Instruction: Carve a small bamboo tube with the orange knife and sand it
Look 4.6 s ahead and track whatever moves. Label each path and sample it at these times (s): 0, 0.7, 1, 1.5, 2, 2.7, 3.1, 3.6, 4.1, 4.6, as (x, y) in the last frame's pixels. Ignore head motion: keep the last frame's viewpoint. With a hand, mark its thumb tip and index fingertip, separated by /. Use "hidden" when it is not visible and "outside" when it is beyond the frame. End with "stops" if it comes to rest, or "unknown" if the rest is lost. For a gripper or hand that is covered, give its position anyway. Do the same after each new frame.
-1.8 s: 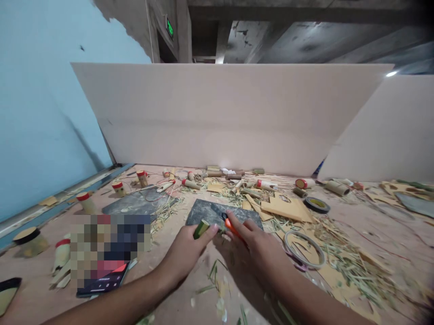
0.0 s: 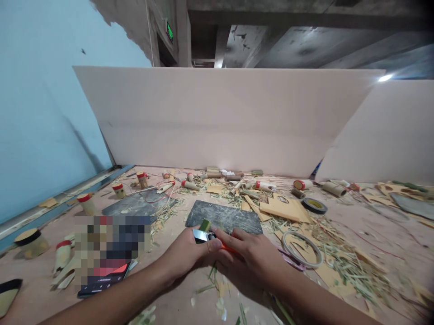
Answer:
orange utility knife: (218, 242) (222, 238) (225, 227) (226, 232) (223, 224) (220, 235) (231, 223) (219, 242) (239, 215) (223, 235)
left hand: (225, 240)/(222, 237) (220, 234)/(215, 237) (221, 230)/(212, 244) (218, 230)/(210, 238) (219, 226)/(208, 239) (222, 233)/(213, 239) (214, 226)/(208, 233) (224, 244)/(219, 237) (216, 225)/(206, 239) (220, 236)/(214, 235)
right hand: (221, 254)/(211, 232) (225, 246)/(215, 226) (229, 237)/(222, 216) (229, 239)/(219, 221) (229, 235)/(223, 213) (224, 247)/(214, 226) (233, 229)/(227, 213) (221, 252)/(211, 231) (240, 219)/(237, 205) (228, 242)/(217, 223)

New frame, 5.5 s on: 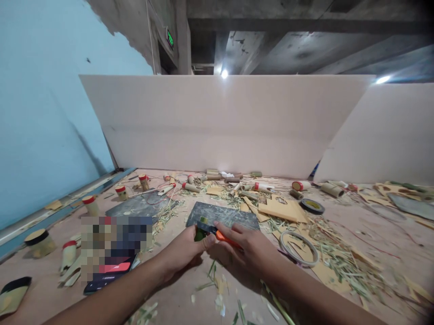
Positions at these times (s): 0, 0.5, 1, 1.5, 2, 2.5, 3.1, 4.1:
orange utility knife: (220, 235) (220, 224) (219, 237) (216, 239) (234, 217) (235, 220) (235, 219) (218, 242)
left hand: (219, 234)/(214, 236) (216, 226)/(206, 242) (220, 237)/(216, 240) (223, 243)/(218, 239) (213, 224)/(212, 230) (215, 236)/(211, 229) (209, 226)/(215, 230) (217, 240)/(213, 239)
right hand: (224, 241)/(215, 222) (225, 237)/(220, 215) (221, 246)/(212, 226) (219, 255)/(209, 230) (235, 223)/(231, 208) (235, 226)/(230, 209) (234, 224)/(228, 212) (222, 252)/(211, 230)

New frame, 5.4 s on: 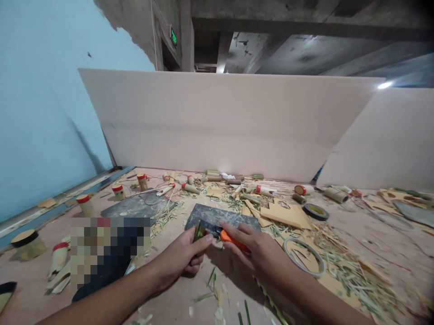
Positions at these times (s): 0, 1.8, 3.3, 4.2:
orange utility knife: (225, 236) (235, 219) (230, 231) (218, 241)
right hand: (228, 243)/(219, 223) (235, 228)/(231, 211) (232, 238)/(225, 218) (222, 257)/(215, 231)

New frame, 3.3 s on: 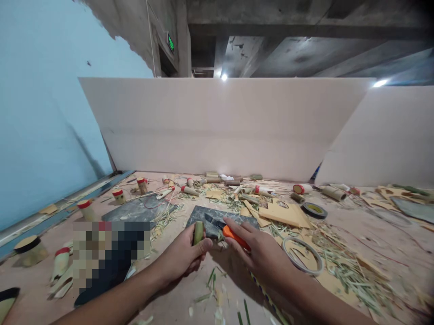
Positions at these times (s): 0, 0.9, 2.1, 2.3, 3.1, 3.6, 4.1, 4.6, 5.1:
orange utility knife: (229, 232) (217, 242) (218, 247) (221, 234) (216, 247) (226, 229) (221, 240) (217, 240) (225, 236)
left hand: (215, 237)/(205, 241) (217, 239)/(211, 241) (221, 247)/(216, 250) (216, 235)/(205, 250) (219, 252)/(214, 245) (212, 230)/(205, 246) (213, 237)/(208, 241) (217, 234)/(210, 247) (213, 235)/(207, 244)
right hand: (230, 239)/(223, 220) (221, 258)/(214, 233) (222, 258)/(211, 237) (225, 243)/(218, 225) (219, 258)/(208, 238) (230, 236)/(224, 218) (224, 249)/(215, 229) (224, 247)/(216, 227) (229, 242)/(219, 223)

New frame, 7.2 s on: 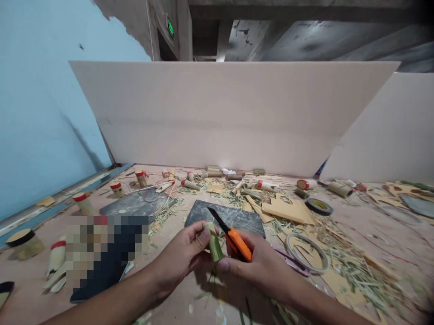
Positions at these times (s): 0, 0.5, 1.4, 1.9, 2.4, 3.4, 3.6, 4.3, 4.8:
small green bamboo tube: (215, 246) (217, 253) (216, 254) (211, 260) (218, 242) (210, 244) (209, 241) (203, 238) (201, 242)
orange utility knife: (234, 237) (236, 235) (233, 243) (249, 215) (254, 213) (240, 229) (233, 233) (224, 253) (225, 242)
left hand: (215, 229)/(219, 236) (219, 235)/(226, 247) (220, 239)/(220, 254) (220, 239)/(225, 251) (219, 237)/(215, 234) (220, 260)/(218, 254) (219, 259)/(215, 253) (225, 253)/(216, 250) (225, 244)/(213, 255)
right hand: (219, 262)/(229, 256) (221, 251)/(225, 256) (228, 256)/(236, 265) (240, 228)/(244, 234) (239, 219)/(250, 230) (232, 235)/(242, 246) (228, 240)/(234, 247) (224, 266)/(215, 234) (229, 241)/(227, 224)

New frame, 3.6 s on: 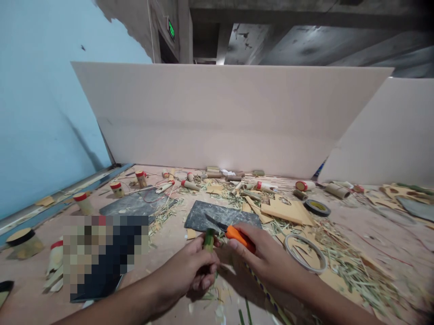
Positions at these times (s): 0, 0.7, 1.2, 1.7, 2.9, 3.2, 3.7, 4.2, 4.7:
orange utility knife: (233, 233) (224, 253) (225, 242) (231, 232) (232, 232) (229, 243) (224, 252) (252, 211) (229, 238)
left hand: (219, 258)/(215, 253) (226, 252)/(216, 249) (225, 244)/(213, 255) (215, 232)/(208, 251) (219, 239)/(212, 251) (224, 247)/(214, 254) (230, 259)/(229, 249) (225, 248)/(210, 255) (219, 238)/(212, 250)
right hand: (229, 240)/(234, 247) (224, 266)/(215, 234) (229, 241)/(227, 225) (230, 240)/(227, 229) (231, 239)/(227, 228) (228, 254)/(224, 244) (224, 265)/(219, 241) (249, 212)/(252, 218) (229, 245)/(224, 229)

